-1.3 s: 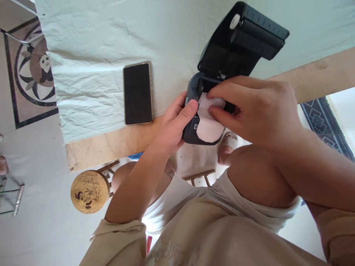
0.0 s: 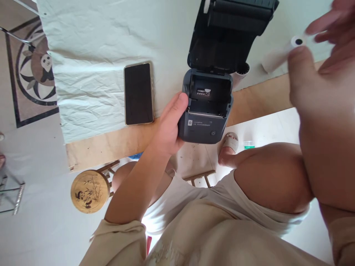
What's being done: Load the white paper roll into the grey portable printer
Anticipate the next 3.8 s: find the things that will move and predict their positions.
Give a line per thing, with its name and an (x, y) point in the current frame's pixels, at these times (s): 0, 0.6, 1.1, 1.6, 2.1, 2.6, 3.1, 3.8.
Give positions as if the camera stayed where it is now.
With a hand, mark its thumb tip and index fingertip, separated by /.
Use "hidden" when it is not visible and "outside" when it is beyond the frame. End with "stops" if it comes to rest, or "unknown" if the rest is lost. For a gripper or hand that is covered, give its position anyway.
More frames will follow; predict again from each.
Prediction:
grey portable printer: (208, 98) (205, 96) (210, 102) (206, 92) (212, 96) (209, 103) (209, 105) (207, 106)
white paper roll with wide black core: (240, 73) (259, 64) (225, 89) (206, 109) (211, 112) (207, 132) stops
left hand: (175, 91)/(199, 95) (164, 90)/(199, 94) (189, 93)/(202, 96) (201, 107)/(197, 97) (205, 116)/(197, 92) (199, 101)/(201, 101) (202, 106)/(201, 98) (179, 92)/(200, 95)
right hand: (285, 64)/(311, 13) (255, 67)/(255, 38) (227, 100)/(229, 89) (207, 128)/(214, 125) (275, 43)/(258, 42) (213, 117)/(214, 73) (213, 118)/(216, 75) (212, 117)/(216, 71)

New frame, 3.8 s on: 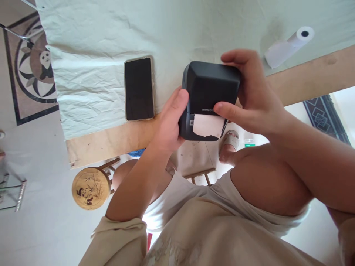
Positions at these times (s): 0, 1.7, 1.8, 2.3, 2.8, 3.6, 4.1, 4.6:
grey portable printer: (210, 100) (212, 95) (213, 95) (213, 95) (206, 90) (205, 89) (205, 89) (207, 93)
white paper roll with narrow core: (289, 47) (289, 47) (289, 47) (289, 47) (289, 47) (289, 44) (309, 31) (224, 77)
white paper roll with wide black core: (208, 126) (217, 106) (216, 106) (222, 102) (263, 55) (243, 61) stops
left hand: (181, 85)/(202, 89) (200, 90)/(208, 90) (201, 90)/(209, 89) (198, 92)/(208, 94) (178, 82)/(204, 82) (177, 82)/(198, 89) (180, 83)/(202, 86) (188, 85)/(203, 87)
right hand: (215, 111)/(219, 64) (229, 94)/(219, 89) (221, 101)/(215, 92) (224, 110)/(225, 83) (243, 70)/(248, 54) (273, 65)/(292, 19) (313, 31)/outside (218, 89)/(226, 79)

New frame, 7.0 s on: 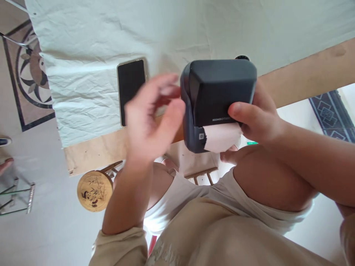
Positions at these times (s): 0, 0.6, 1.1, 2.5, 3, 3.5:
grey portable printer: (217, 103) (208, 107) (209, 105) (210, 108) (209, 108) (206, 103)
white paper roll with narrow core: (222, 137) (209, 138) (209, 138) (212, 140) (212, 140) (206, 138)
smartphone in a clear case: (132, 87) (137, 93) (142, 107) hidden (139, 106) (139, 106)
left hand: (175, 92)/(176, 77) (155, 93)/(121, 61) (160, 102)/(129, 68) unknown
right hand: (227, 108)/(218, 75) (212, 128)/(207, 73) (213, 126)/(207, 74) (213, 126)/(208, 78) (212, 124)/(208, 79) (208, 120)/(206, 68)

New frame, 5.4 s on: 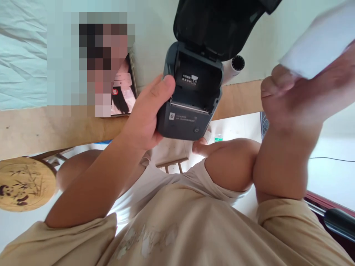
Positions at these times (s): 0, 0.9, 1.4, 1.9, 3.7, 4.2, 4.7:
grey portable printer: (193, 83) (190, 78) (188, 79) (192, 87) (197, 93) stops
white paper roll with wide black core: (233, 68) (234, 58) (249, 54) (221, 75) (189, 127) stops
left hand: (171, 65)/(190, 84) (167, 71)/(193, 78) (154, 69)/(183, 83) (182, 78)/(188, 82) unknown

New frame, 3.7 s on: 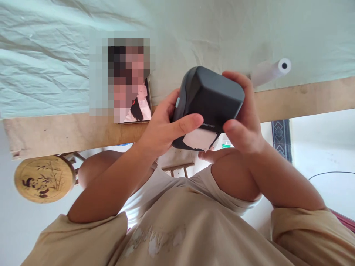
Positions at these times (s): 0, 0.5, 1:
right hand: (224, 127)/(224, 75) (207, 129)/(220, 78) (212, 136)/(235, 73)

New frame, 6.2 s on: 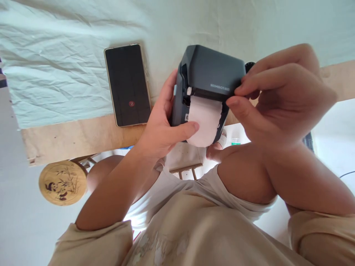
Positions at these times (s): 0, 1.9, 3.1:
grey portable printer: (205, 92) (205, 101) (224, 109)
white paper roll with narrow core: (204, 118) (200, 139) (216, 140)
left hand: (201, 128)/(184, 70) (190, 113)/(195, 94) (107, 187)/(96, 175)
right hand: (223, 110)/(236, 99) (210, 125)/(223, 63) (230, 127)/(229, 77)

